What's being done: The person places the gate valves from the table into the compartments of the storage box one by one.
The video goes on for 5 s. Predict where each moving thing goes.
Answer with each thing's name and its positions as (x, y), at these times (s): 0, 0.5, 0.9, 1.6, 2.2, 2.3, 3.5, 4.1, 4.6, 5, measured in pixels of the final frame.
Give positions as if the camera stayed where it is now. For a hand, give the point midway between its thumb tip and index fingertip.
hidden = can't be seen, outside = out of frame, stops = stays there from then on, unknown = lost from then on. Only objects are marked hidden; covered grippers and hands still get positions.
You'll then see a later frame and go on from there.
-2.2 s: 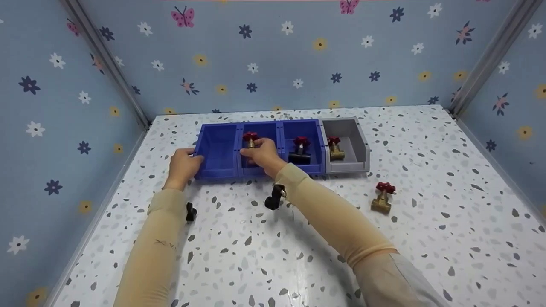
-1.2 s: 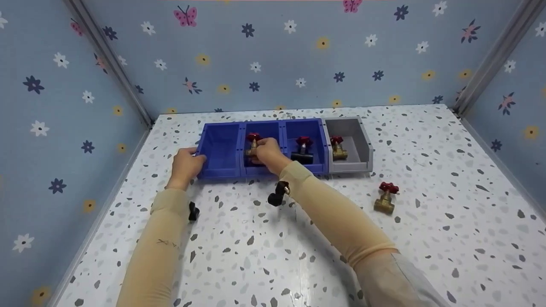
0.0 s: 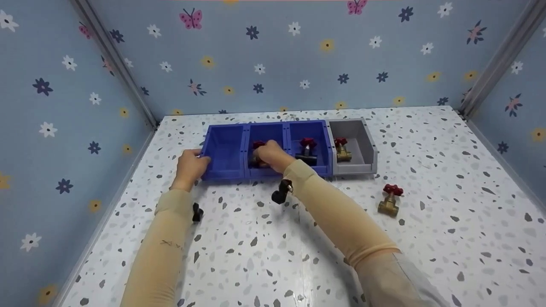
left hand: (201, 151) (201, 152) (202, 152) (202, 152) (202, 152) (202, 152) (204, 152) (200, 148) (199, 142) (201, 138)
right hand: (252, 147) (254, 142) (252, 146) (262, 128) (277, 118) (280, 117) (331, 107) (354, 110) (364, 115) (367, 125)

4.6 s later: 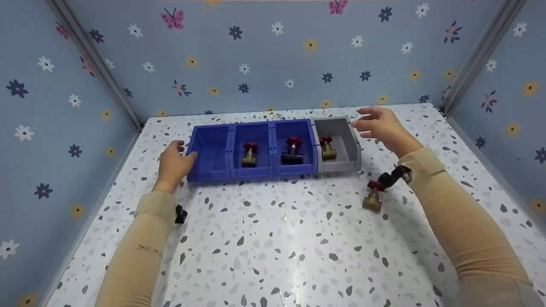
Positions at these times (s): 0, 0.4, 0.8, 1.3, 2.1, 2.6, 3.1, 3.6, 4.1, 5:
left hand: (183, 143) (186, 139) (191, 134) (218, 133) (273, 152) (297, 161) (316, 171) (333, 180) (349, 190) (367, 202)
right hand: (347, 113) (350, 123) (347, 129) (346, 134) stops

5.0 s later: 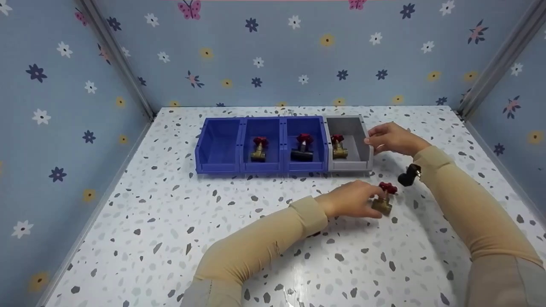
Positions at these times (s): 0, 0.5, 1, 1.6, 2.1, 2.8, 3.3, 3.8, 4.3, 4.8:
brass gate valve with red handwheel: (385, 199) (385, 199) (384, 200) (381, 201) (377, 203) (365, 196) (357, 193) (347, 183) (336, 176) (328, 170)
left hand: (376, 204) (381, 204) (379, 207) (377, 209) (371, 212) (361, 204) (352, 199) (344, 189) (332, 181) (326, 175)

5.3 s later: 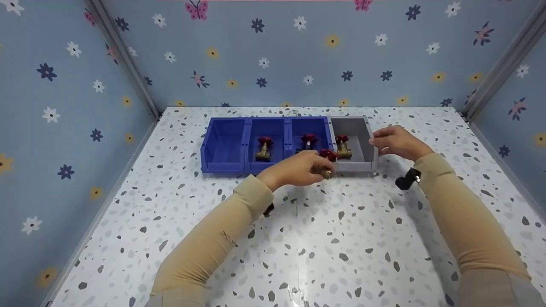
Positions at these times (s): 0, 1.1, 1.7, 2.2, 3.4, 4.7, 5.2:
brass gate valve with red handwheel: (325, 165) (300, 152) (288, 147) (277, 143) (249, 140) (229, 138) (229, 139)
left hand: (323, 171) (299, 158) (286, 151) (276, 148) (248, 144) (230, 142) (230, 141)

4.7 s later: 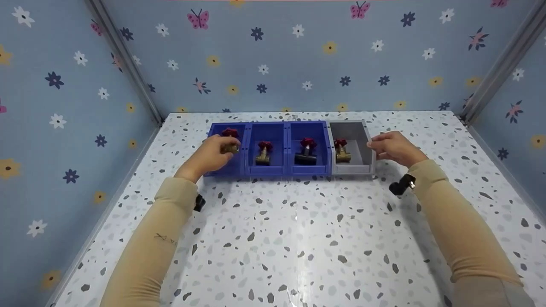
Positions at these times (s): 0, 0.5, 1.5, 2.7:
brass gate valve with red handwheel: (229, 142) (230, 143) (232, 148) (234, 152)

